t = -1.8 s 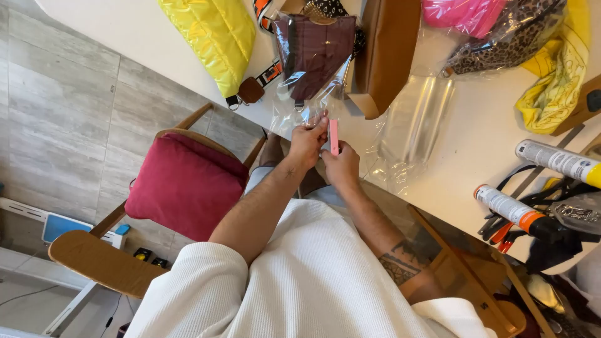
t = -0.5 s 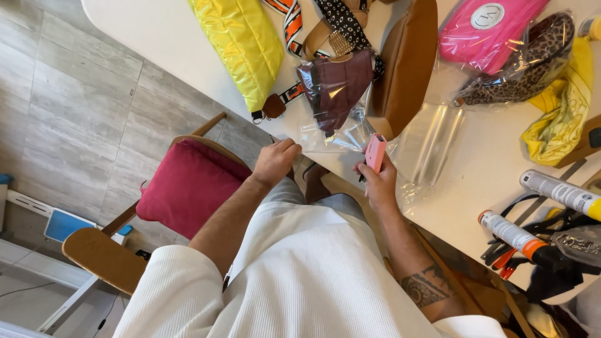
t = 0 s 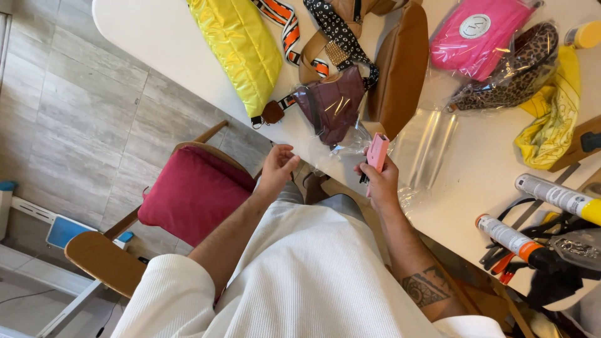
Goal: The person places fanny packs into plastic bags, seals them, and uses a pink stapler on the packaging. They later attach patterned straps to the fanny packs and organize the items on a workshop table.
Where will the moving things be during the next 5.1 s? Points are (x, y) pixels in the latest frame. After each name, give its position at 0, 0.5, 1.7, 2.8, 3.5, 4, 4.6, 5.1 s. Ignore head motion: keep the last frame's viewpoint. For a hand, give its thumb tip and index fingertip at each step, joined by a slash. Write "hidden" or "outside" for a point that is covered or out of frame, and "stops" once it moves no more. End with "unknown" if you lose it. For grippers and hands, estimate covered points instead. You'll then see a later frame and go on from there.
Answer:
maroon fanny pack in clear plastic bag: (332, 105) (332, 105) (330, 117) (326, 118) (323, 121) (324, 122) (364, 172) (435, 183)
pink stapler: (377, 154) (382, 155) (345, 196) (333, 187) (330, 187) (442, 198) (454, 207) (454, 207)
left hand: (297, 158)/(292, 151) (324, 174)/(316, 175) (329, 173)/(317, 169) (324, 176)/(315, 172) (319, 176)/(312, 170) (327, 167)/(319, 162) (391, 202)/(384, 192) (435, 201)/(426, 167)
right hand: (362, 164)/(366, 152) (368, 163)/(371, 150) (341, 213)/(340, 205) (325, 198)/(328, 199) (327, 202)/(326, 199) (428, 201)/(445, 203) (408, 182)/(406, 178) (461, 179)/(449, 180)

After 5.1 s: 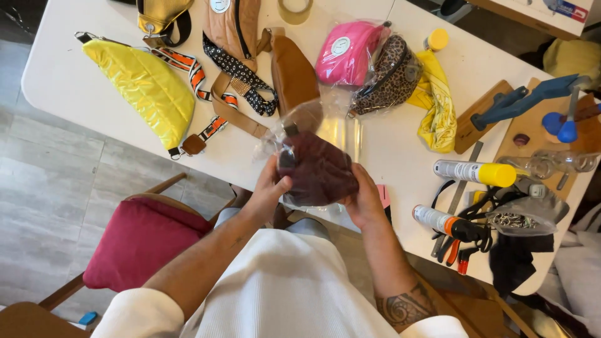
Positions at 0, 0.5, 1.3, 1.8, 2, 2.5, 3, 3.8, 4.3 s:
maroon fanny pack in clear plastic bag: (316, 169) (327, 171) (346, 154) (397, 59) (380, 58) (372, 49) (381, 60) stops
empty clear plastic bag: (340, 134) (340, 134) (340, 134) (340, 134) (340, 134) (340, 134) (340, 134) (330, 158) (265, 163)
left hand: (292, 175)/(296, 154) (313, 151)/(310, 155) (313, 148)/(307, 142) (263, 192)/(265, 194) (250, 193)/(254, 196) (239, 190)/(241, 190) (259, 185)/(259, 184) (290, 185)/(289, 179) (267, 180)/(262, 176)
right hand: (357, 168)/(348, 171) (363, 188)/(372, 157) (388, 160)/(364, 156) (397, 83)/(420, 75) (385, 92)/(416, 67) (359, 64)/(384, 36) (350, 164)/(355, 162) (367, 165)/(365, 166) (310, 170)/(298, 148)

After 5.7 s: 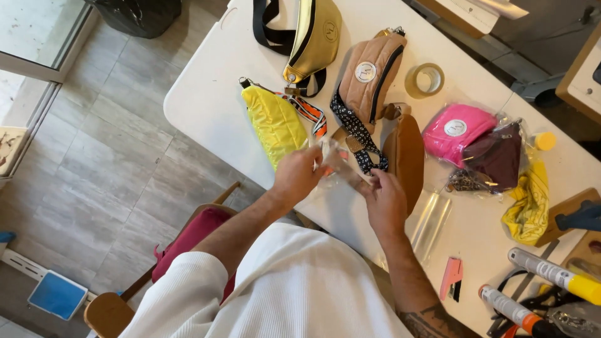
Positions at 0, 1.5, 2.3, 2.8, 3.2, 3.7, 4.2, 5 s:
empty clear plastic bag: (340, 169) (207, 92) (228, 98) stops
neon yellow fanny pack: (276, 127) (280, 132) (324, 149) (334, 171) (323, 158) (324, 166) (302, 180) (352, 151)
orange, black and white patterned strap: (317, 122) (317, 122) (348, 126) (360, 144) (368, 152) (344, 183) (374, 182) (355, 200)
left hand: (327, 170)/(318, 164) (227, 118)/(221, 99) (342, 107)/(343, 107) (366, 133)/(368, 133) (369, 132)/(371, 134) (305, 88)/(321, 102) (254, 50)/(281, 70) (377, 181)/(375, 176)
right hand: (360, 187)/(372, 171) (254, 76)/(252, 75) (343, 120)/(342, 116) (365, 143)/(362, 149) (382, 145)/(376, 148) (362, 194)/(366, 184) (402, 148)/(365, 164) (373, 190)/(368, 188)

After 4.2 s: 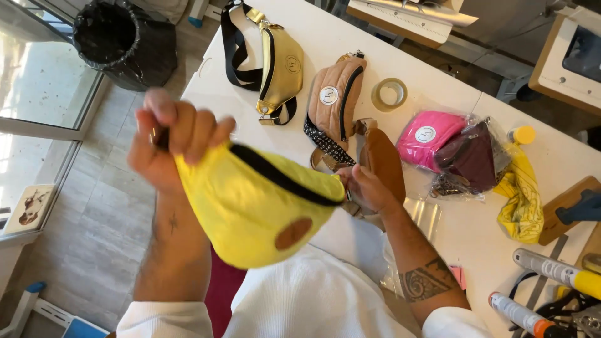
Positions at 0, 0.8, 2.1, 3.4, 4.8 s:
neon yellow fanny pack: (258, 207) (318, 174) (292, 174) (290, 158) (290, 158)
orange, black and white patterned strap: (351, 199) (336, 217) (349, 215) (366, 195) (444, 242)
left hand: (146, 115)/(167, 127) (339, 199)/(340, 194) (348, 203)/(340, 204) (370, 213)/(366, 199) (417, 291)/(419, 296)
right hand: (356, 165)/(329, 184) (338, 208)/(334, 207) (349, 200)/(349, 199) (401, 176)/(401, 174) (453, 249)/(454, 244)

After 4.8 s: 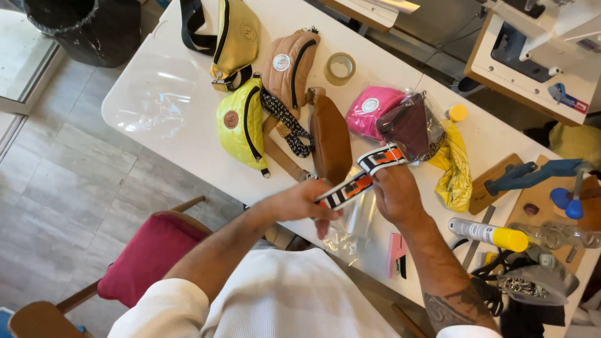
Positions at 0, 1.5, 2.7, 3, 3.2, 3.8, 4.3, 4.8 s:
neon yellow fanny pack: (241, 125) (241, 125) (243, 122) (249, 126) (244, 125) (235, 120) (231, 106) (238, 126)
orange, black and white patterned strap: (364, 176) (290, 163) (231, 184) (244, 180) (239, 177) (206, 152) (208, 191) (224, 168)
left hand: (336, 217)/(337, 220) (266, 151)/(296, 139) (238, 197)/(237, 181) (248, 190)/(251, 175) (245, 185)/(251, 170) (216, 162)/(226, 154) (211, 201)/(221, 190) (231, 181)/(241, 167)
right hand: (371, 180)/(373, 175) (295, 150)/(286, 156) (250, 165)/(263, 166) (258, 157)/(265, 163) (251, 158)/(255, 166) (237, 155)/(234, 159) (236, 126)/(233, 128) (247, 155)/(249, 156)

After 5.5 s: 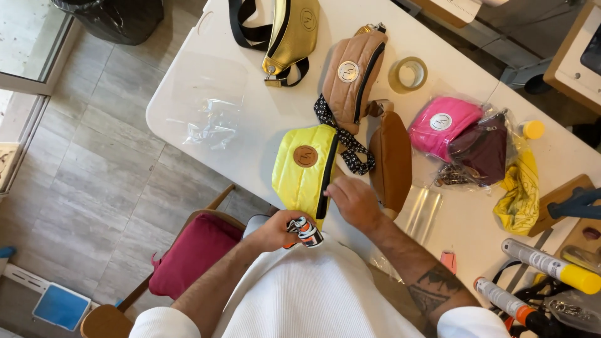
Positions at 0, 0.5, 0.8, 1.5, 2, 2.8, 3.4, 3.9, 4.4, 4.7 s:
neon yellow fanny pack: (305, 169) (300, 148) (297, 157) (291, 172) (291, 182) (324, 156) (316, 163) (313, 177) (351, 206) (333, 204)
orange, black and white patterned strap: (305, 231) (301, 196) (301, 192) (291, 200) (286, 187) (325, 156) hidden hidden hidden hidden
left hand: (306, 241)/(315, 225) (292, 198)/(299, 187) (294, 190)/(302, 183) (297, 200)/(297, 189) (297, 179)/(288, 171) (320, 212)/(319, 208) (302, 219)/(303, 215) (321, 201)/(307, 199) (336, 232)/(330, 187) (324, 208)/(320, 187)
right hand: (326, 187)/(330, 186) (329, 155)/(331, 163) (341, 165)/(348, 168) (313, 181)/(316, 171) (304, 196)/(313, 201) (323, 194)/(334, 196) (328, 185)/(335, 189) (332, 162)/(338, 165) (375, 185)/(363, 182) (360, 192)/(349, 186)

